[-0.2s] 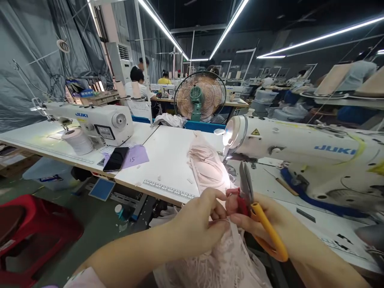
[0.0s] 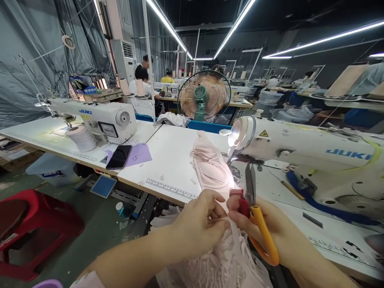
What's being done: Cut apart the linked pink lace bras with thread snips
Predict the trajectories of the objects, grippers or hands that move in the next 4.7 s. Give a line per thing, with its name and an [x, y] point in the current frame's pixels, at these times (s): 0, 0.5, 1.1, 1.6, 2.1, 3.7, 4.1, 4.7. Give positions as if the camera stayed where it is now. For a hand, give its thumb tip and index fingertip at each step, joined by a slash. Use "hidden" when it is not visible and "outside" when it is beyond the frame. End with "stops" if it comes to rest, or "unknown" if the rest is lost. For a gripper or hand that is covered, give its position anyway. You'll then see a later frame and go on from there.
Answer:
scissors with red and orange handles: [253, 210] [242, 210] [240, 248] [234, 244] [233, 245] hidden hidden [227, 237]
pink lace bra: [219, 260] [205, 264] [199, 261] [197, 257] [196, 258] [201, 244] [201, 252] [201, 251]
left hand: [225, 226]/[223, 206] [223, 227]/[217, 228] [218, 228]/[212, 226] [217, 228]/[211, 224] [216, 226]/[211, 221] [200, 213]/[193, 210] [202, 223]/[198, 223] [204, 224]/[200, 227]
right hand: [227, 209]/[232, 215] [221, 208]/[223, 210] [243, 267]/[241, 269] [234, 258]/[236, 268] [230, 257]/[235, 265] unknown

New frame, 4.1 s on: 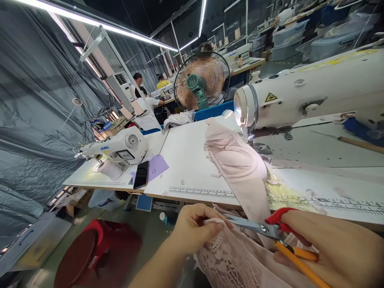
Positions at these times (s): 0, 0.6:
left hand: [225, 227]/[221, 227] [230, 227]/[229, 230]

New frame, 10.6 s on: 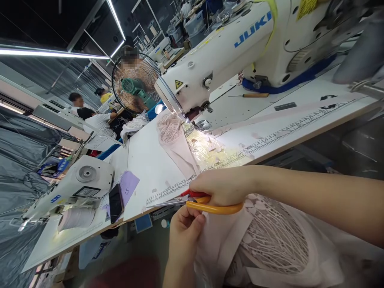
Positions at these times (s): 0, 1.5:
pink lace bra: [258, 240] [217, 238]
left hand: [203, 215]/[200, 221] [181, 209]/[184, 218]

